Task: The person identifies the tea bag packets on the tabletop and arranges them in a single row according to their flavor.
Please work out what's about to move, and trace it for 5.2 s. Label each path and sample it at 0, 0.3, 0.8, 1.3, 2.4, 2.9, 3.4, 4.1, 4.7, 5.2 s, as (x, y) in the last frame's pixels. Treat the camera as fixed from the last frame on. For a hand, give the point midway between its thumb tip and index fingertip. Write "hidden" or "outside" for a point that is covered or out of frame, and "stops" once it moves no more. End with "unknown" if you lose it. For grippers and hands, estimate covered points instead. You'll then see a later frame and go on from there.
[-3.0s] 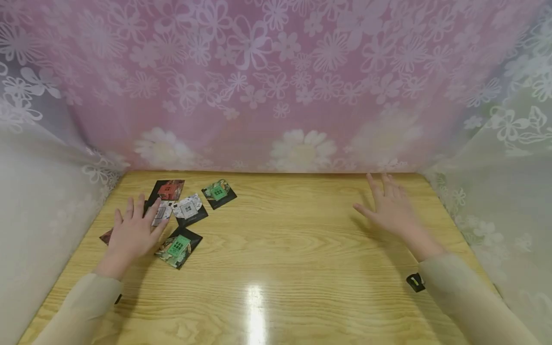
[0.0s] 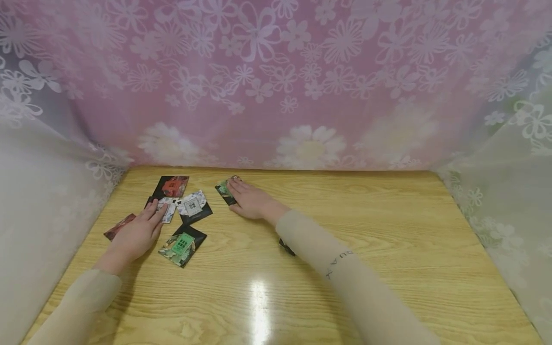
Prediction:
green tea bag packet: (231, 191) (243, 190) (262, 192) (285, 191) (362, 193) (391, 197) (404, 198) (409, 198) stops
right hand: (233, 195) (247, 193) (267, 193) (291, 193) (366, 195) (393, 199) (406, 200) (405, 196) (352, 191) (295, 195)

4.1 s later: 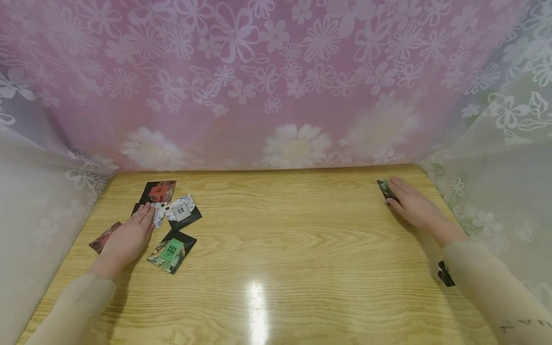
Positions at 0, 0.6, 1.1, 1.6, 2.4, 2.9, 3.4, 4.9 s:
green tea bag packet: (172, 251) (172, 251) (172, 251) (172, 251) (172, 251) (171, 251) (185, 249) (217, 236)
right hand: (391, 190) (340, 188) (283, 194) (229, 216) (182, 246) (178, 260) (191, 257) (217, 237)

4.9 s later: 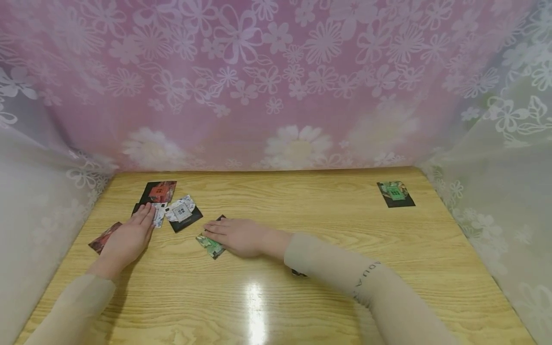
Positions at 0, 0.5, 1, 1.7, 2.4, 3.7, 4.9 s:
green tea bag packet: (217, 237) (254, 214) (285, 199) (322, 190) (345, 194) (353, 195) (360, 195)
right hand: (218, 237) (253, 214) (286, 198) (323, 188) (348, 192) (352, 193) (358, 193)

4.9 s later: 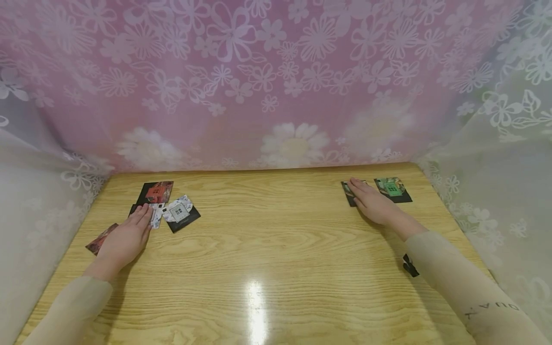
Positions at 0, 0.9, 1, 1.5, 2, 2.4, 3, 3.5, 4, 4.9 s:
white and black tea bag packet: (181, 213) (181, 213) (181, 213) (183, 212) (196, 208) (214, 202) (253, 194) (281, 193) (307, 197) (322, 195)
left hand: (160, 218) (174, 213) (178, 213) (194, 213) (206, 209) (225, 202) (263, 195) (291, 194) (317, 198) (331, 196)

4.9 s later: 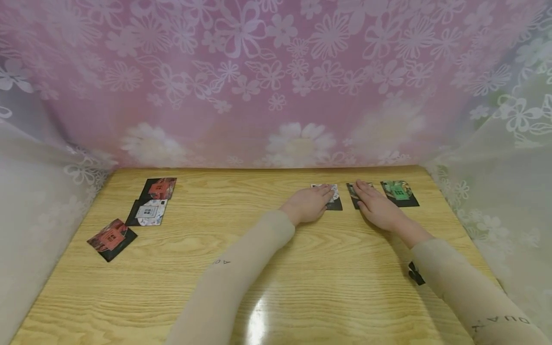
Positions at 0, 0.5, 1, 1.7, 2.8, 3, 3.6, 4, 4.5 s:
left hand: (336, 198) (337, 198) (337, 197) (315, 192) (214, 200) (198, 203) (156, 211) (162, 211) (167, 211)

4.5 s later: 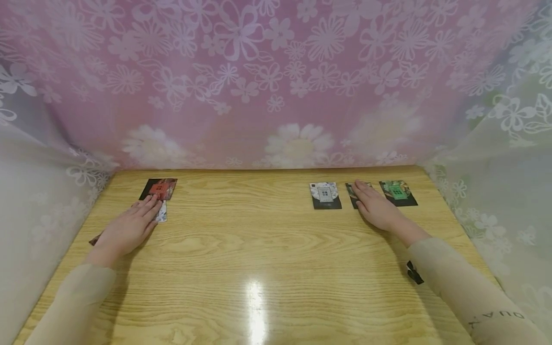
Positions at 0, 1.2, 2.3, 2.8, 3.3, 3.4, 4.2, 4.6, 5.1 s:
white and black tea bag packet: (149, 212) (208, 200) (270, 199) (273, 199) stops
left hand: (168, 212) (226, 199) (285, 199) (285, 194) (285, 199) (286, 201) (289, 198) (284, 196) (293, 200)

